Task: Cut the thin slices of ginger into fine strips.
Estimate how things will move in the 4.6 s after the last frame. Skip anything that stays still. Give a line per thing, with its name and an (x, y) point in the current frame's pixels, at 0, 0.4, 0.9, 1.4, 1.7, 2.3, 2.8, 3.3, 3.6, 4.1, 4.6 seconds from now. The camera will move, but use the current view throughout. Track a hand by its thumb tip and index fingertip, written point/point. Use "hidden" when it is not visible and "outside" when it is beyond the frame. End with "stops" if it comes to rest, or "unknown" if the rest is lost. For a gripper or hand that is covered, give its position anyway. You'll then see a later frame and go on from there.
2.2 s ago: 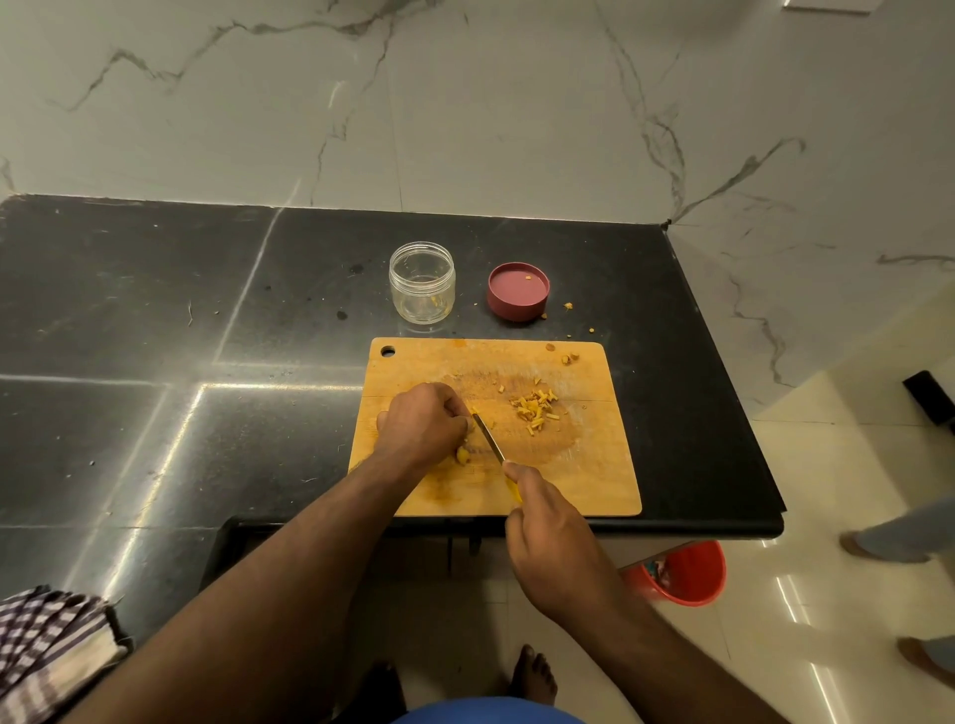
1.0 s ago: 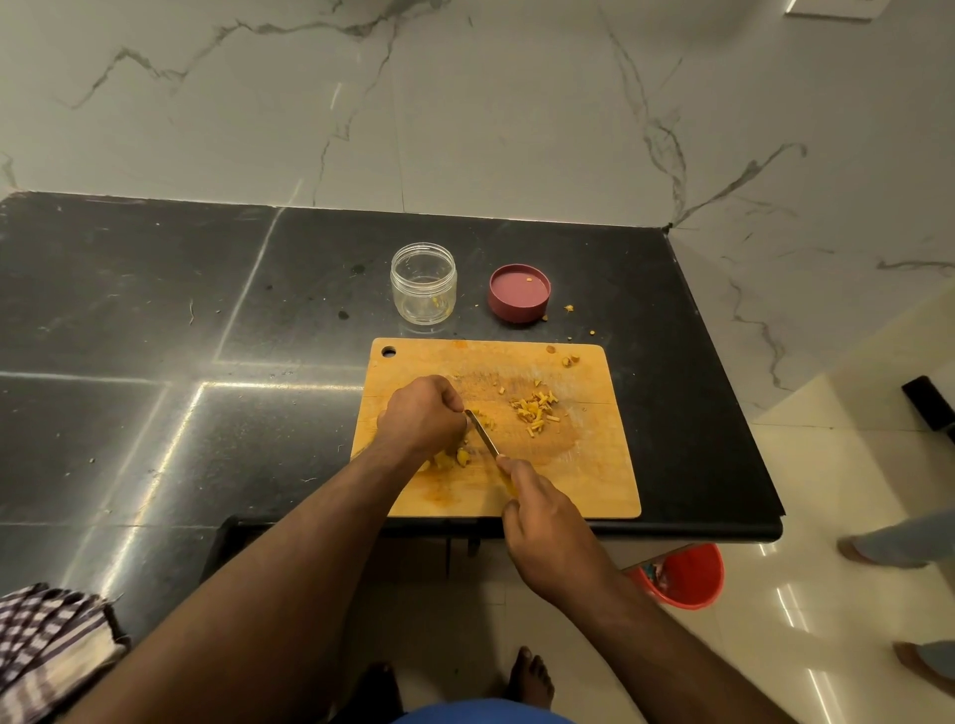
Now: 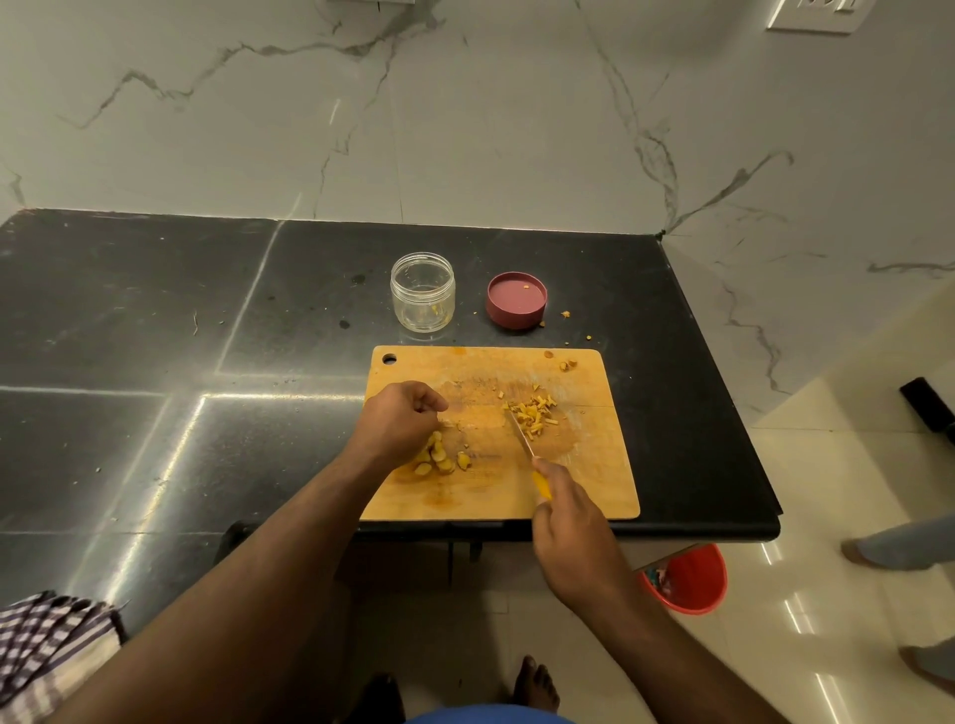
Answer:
yellow-handled knife: (531, 455) (541, 457) (523, 469) (528, 452) (533, 444) (542, 439) (531, 456) (510, 461) (510, 468) stops
left hand: (426, 409)/(444, 406) (437, 408)/(457, 405) (456, 403)/(476, 398) (491, 391)/(495, 403) (503, 407)/(506, 416) (490, 396)/(496, 408) (463, 379)/(477, 400) (421, 408)/(432, 400) (428, 419)/(434, 408) (414, 440)/(430, 430) (436, 457)/(453, 449)
right hand: (538, 495)/(530, 451) (551, 496)/(543, 451) (537, 498)/(525, 459) (536, 494)/(530, 446) (541, 482)/(535, 437) (550, 476)/(543, 431) (538, 485)/(532, 445) (524, 488)/(514, 446) (526, 500)/(512, 457) stops

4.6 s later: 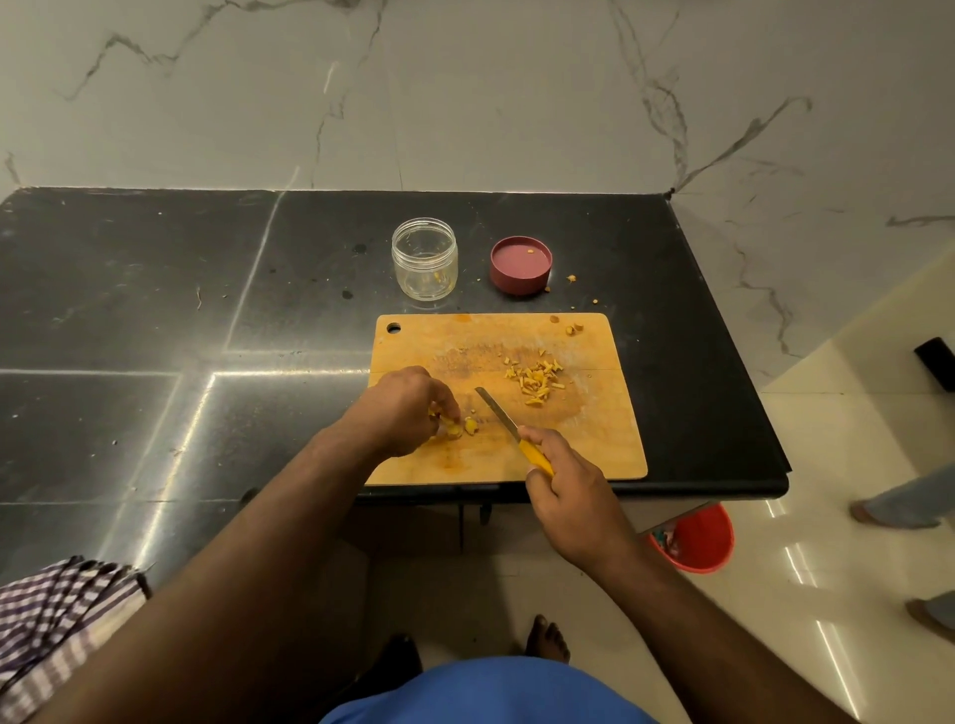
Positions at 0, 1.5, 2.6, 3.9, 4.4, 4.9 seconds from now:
yellow-handled knife: (519, 439) (536, 441) (536, 428) (516, 422) (533, 426) (511, 422)
thin ginger slice: (449, 424) (457, 384) (488, 393) stops
left hand: (444, 423)/(460, 415) (457, 386)/(473, 374) (483, 391)/(483, 381) (483, 393)/(483, 394) stops
right hand: (532, 465)/(519, 426) (549, 469)/(533, 431) (546, 455)/(538, 410) (524, 454)/(516, 409) (539, 463)/(532, 416) (521, 460)/(513, 415)

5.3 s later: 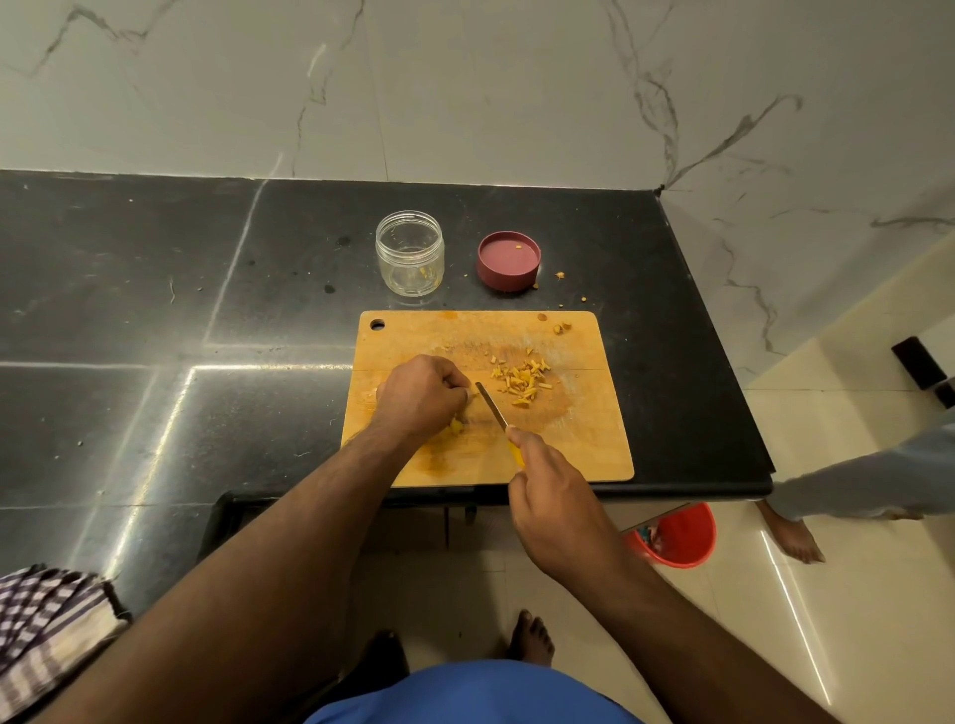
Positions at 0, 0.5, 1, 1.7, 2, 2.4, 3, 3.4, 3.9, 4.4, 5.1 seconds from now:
yellow-handled knife: (506, 428) (505, 440) (492, 419) (493, 421) (501, 440) (493, 424) (519, 432) (506, 428) (530, 423) (504, 433) (500, 439)
left hand: (467, 393)/(470, 395) (468, 392)/(466, 395) (464, 392)/(468, 394) (458, 392)/(464, 396) (462, 390)/(465, 394) (459, 390)/(464, 393) (458, 391)/(464, 390) (415, 372)/(432, 365) (410, 400)/(413, 392) (421, 408)/(424, 402) (420, 410)/(423, 404)
right hand: (514, 463)/(506, 414) (512, 477)/(503, 428) (503, 454)/(494, 409) (503, 456)/(494, 411) (511, 478)/(501, 429) (503, 460)/(494, 414) (527, 467)/(517, 420) (522, 464)/(512, 419) (541, 462)/(531, 418) (516, 464)/(504, 421) (512, 466)/(500, 423)

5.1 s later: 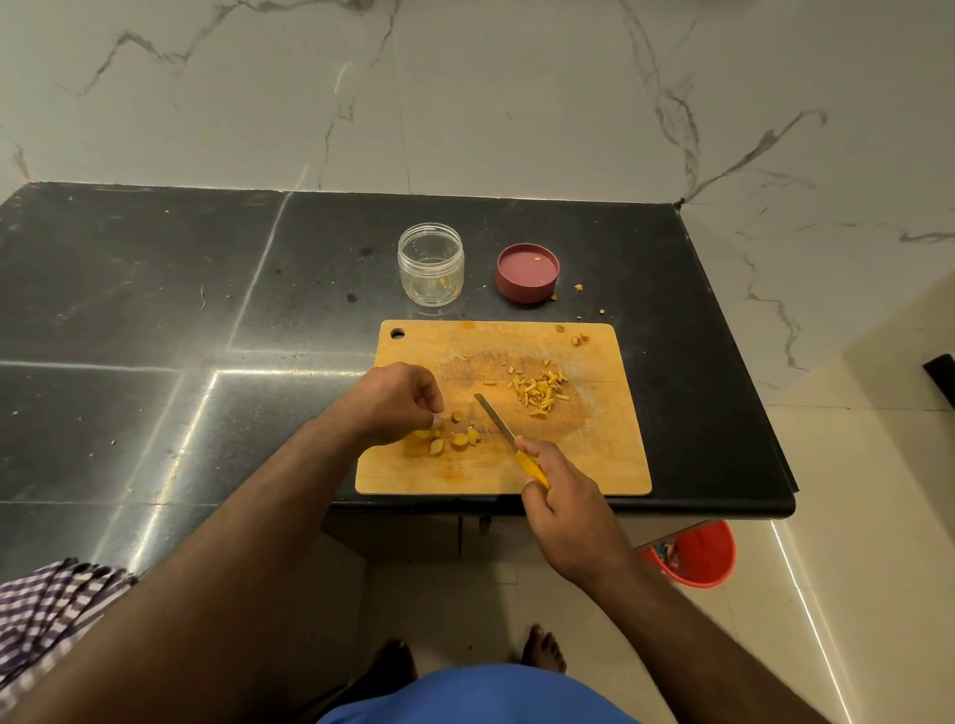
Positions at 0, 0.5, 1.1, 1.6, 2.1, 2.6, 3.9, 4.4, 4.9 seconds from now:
yellow-handled knife: (516, 449) (491, 460) (543, 442) (525, 441) (512, 432) (515, 435) (523, 450) (510, 437) (512, 436)
thin ginger slice: hidden (431, 397) (486, 400) stops
left hand: (437, 418)/(441, 413) (419, 390)/(439, 384) (483, 402)/(489, 385) (486, 405)/(486, 396) (482, 402)/(484, 405) (482, 400)/(483, 402) (481, 397)/(481, 402) (477, 400)/(478, 407) (473, 399)/(479, 404)
right hand: (528, 477)/(517, 434) (510, 488)/(495, 447) (554, 470)/(543, 429) (537, 468)/(525, 427) (522, 471)/(513, 424) (522, 472)/(516, 426) (528, 487)/(521, 438) (518, 474)/(509, 427) (520, 471)/(511, 426)

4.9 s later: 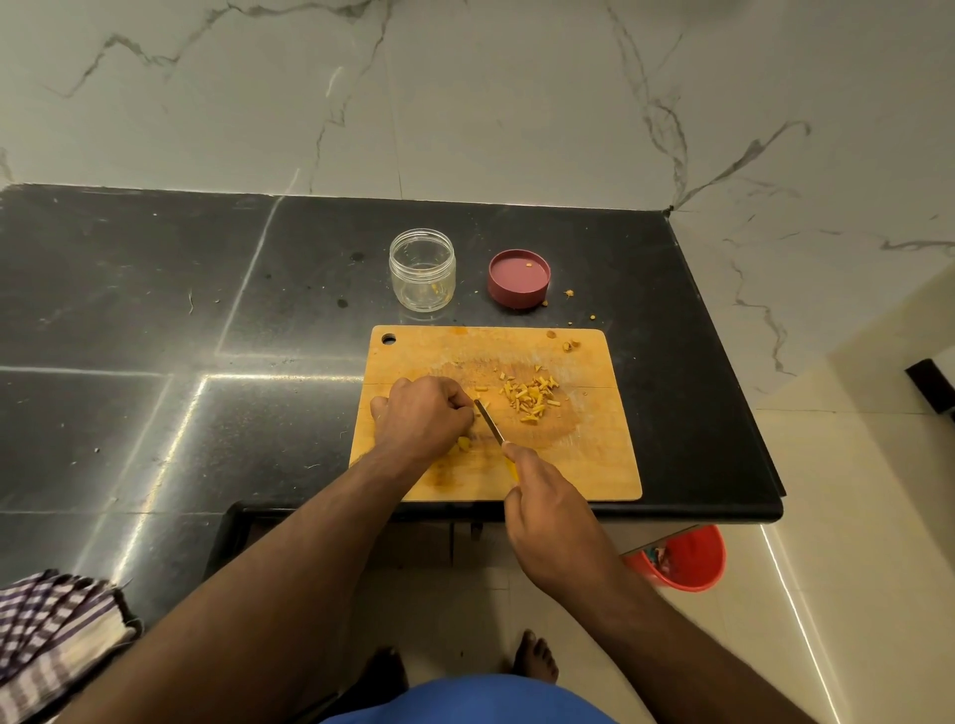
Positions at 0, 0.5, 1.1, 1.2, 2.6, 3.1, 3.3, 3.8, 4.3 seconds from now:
yellow-handled knife: (503, 442) (512, 454) (511, 462) (515, 458) (498, 443) (531, 444) (523, 432) (533, 428) (529, 444)
left hand: (464, 405)/(470, 410) (465, 406)/(467, 411) (466, 405)/(467, 409) (465, 406)/(467, 409) (468, 410)/(464, 393) (455, 397)/(473, 396) (464, 369)/(471, 374) (463, 384)/(469, 381) (390, 397)/(423, 367)
right hand: (511, 477)/(502, 432) (522, 491)/(515, 442) (519, 498)/(511, 450) (522, 494)/(513, 445) (510, 482)/(499, 436) (541, 473)/(527, 435) (535, 467)/(525, 420) (545, 464)/(532, 422) (537, 475)/(524, 434)

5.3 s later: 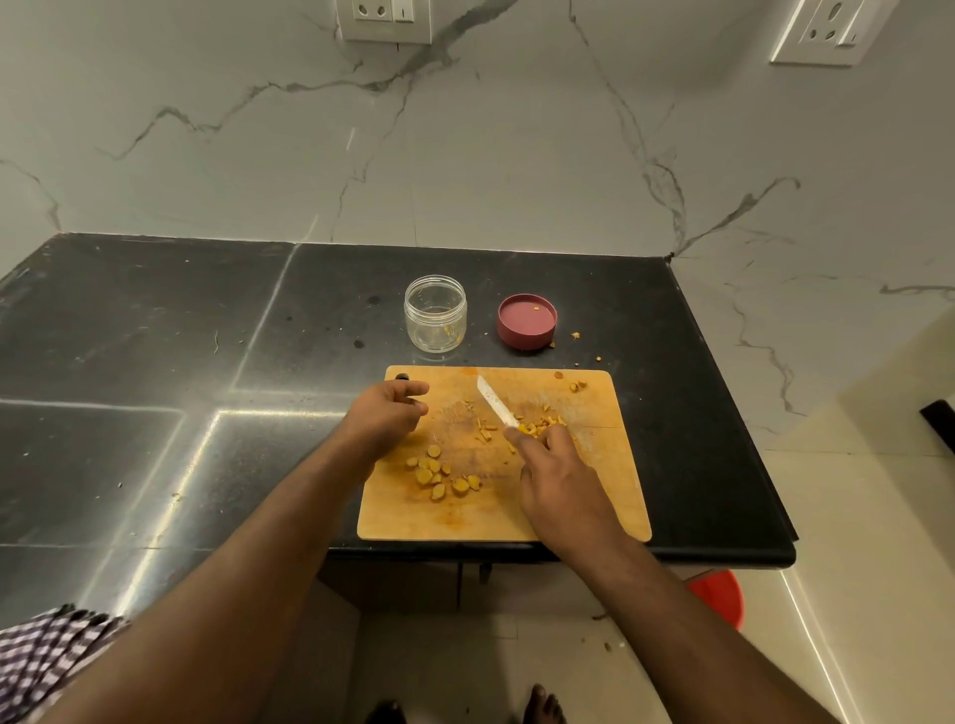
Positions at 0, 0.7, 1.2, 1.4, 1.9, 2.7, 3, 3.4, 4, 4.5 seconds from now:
yellow-handled knife: (513, 425) (545, 419) (538, 458) (508, 456) (513, 463) (521, 464) (536, 474) (520, 482) (510, 483) (527, 481)
thin ginger slice: (433, 451) (433, 451) (433, 451) (433, 451) (432, 450) (468, 450) (483, 452) stops
left hand: (415, 413)/(425, 388) (404, 431)/(412, 388) (395, 435)/(418, 410) (396, 437)/(419, 415) (424, 449)/(433, 439) (469, 450)/(470, 440) (482, 443)/(484, 434) (477, 449)/(480, 438) (481, 451)/(484, 454) (482, 448)/(485, 444)
right hand: (523, 456)/(510, 417) (555, 442)/(543, 405) (549, 496)/(539, 451) (524, 493)/(509, 448) (519, 498)/(514, 451) (526, 486)/(523, 443) (539, 498)/(533, 455) (528, 513)/(521, 463) (516, 517)/(509, 465) (531, 521)/(524, 465)

